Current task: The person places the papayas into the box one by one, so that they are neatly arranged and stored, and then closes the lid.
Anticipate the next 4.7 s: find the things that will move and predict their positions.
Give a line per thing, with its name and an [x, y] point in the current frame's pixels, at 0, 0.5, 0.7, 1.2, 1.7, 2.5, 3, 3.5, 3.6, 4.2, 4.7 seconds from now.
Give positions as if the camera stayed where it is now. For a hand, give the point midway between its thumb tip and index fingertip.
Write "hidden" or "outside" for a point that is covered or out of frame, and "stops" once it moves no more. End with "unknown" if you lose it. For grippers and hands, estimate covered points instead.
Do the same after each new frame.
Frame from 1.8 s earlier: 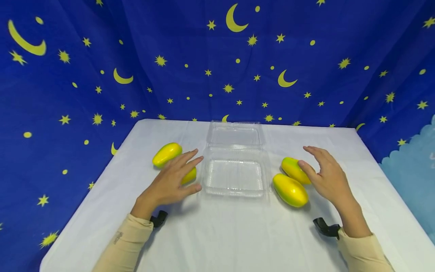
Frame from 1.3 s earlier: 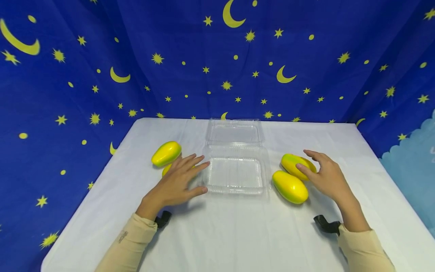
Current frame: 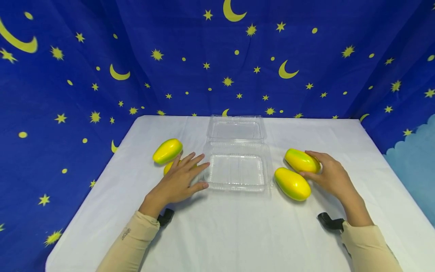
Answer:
yellow-green papaya: [302, 162] [303, 160] [302, 158] [288, 150] [266, 143] [235, 153] [223, 169] stops
right hand: [302, 163] [303, 161] [302, 159] [289, 151] [266, 144] [238, 154] [224, 169] stops

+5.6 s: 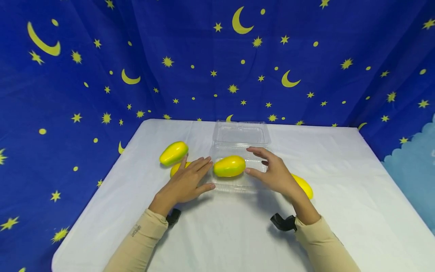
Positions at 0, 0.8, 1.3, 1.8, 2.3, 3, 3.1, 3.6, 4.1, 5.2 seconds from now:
yellow-green papaya: [302, 187] [302, 187] [302, 187] [295, 187] [296, 186] [299, 182] [300, 181] [300, 169] [283, 158] [243, 167]
right hand: [244, 160] [282, 159] [293, 172] [294, 182] [294, 185] [298, 181] [299, 180] [300, 169] [284, 157] [244, 169]

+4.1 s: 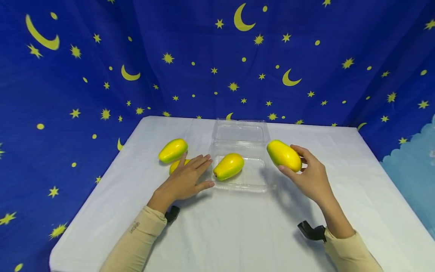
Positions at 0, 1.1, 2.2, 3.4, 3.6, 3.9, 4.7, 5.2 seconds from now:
yellow-green papaya: [284, 156] [243, 165] [234, 171] [239, 174] stops
right hand: [284, 156] [244, 167] [235, 172] [239, 173] [239, 173] [238, 171] [238, 167] [256, 168]

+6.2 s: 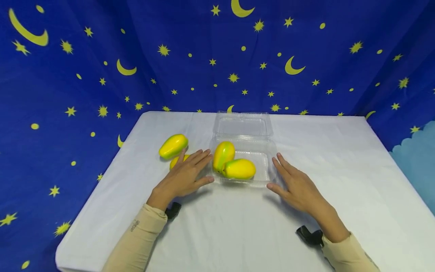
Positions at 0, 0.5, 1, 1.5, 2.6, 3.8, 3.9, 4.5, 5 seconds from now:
yellow-green papaya: [179, 162] [179, 162] [179, 162] [179, 162] [186, 164] [220, 142] [223, 141] [248, 145] [251, 148]
left hand: [211, 167] [208, 164] [190, 156] [183, 162] [180, 164] [214, 142] [217, 141] [242, 144] [245, 147]

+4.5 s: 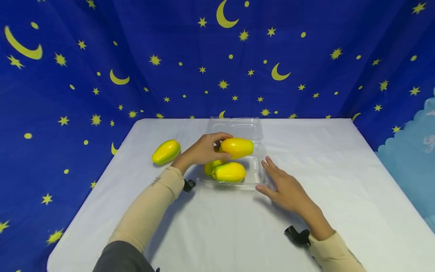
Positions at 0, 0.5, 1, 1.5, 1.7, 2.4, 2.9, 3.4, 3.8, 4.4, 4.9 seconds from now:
yellow-green papaya: [237, 148] [240, 151] [240, 153] [240, 154] stops
left hand: [231, 147] [234, 150] [236, 151] [236, 151] [236, 151] [232, 148] [223, 135] [196, 127] [175, 129] [159, 139] [154, 147]

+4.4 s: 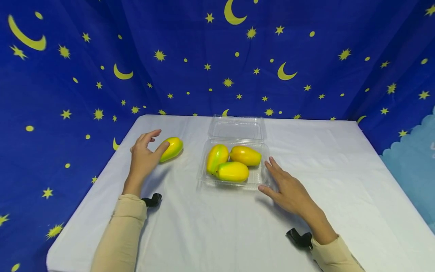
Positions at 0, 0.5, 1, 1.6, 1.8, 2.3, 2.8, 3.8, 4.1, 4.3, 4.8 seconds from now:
yellow-green papaya: [170, 149] [170, 149] [167, 148] [168, 148] [168, 147] [172, 149] [182, 142] [242, 151] [253, 155] [256, 158] [261, 162]
left hand: [162, 136] [157, 145] [158, 148] [158, 151] [158, 152] [162, 150] [169, 144] [224, 146] [235, 148] [240, 151] [248, 152]

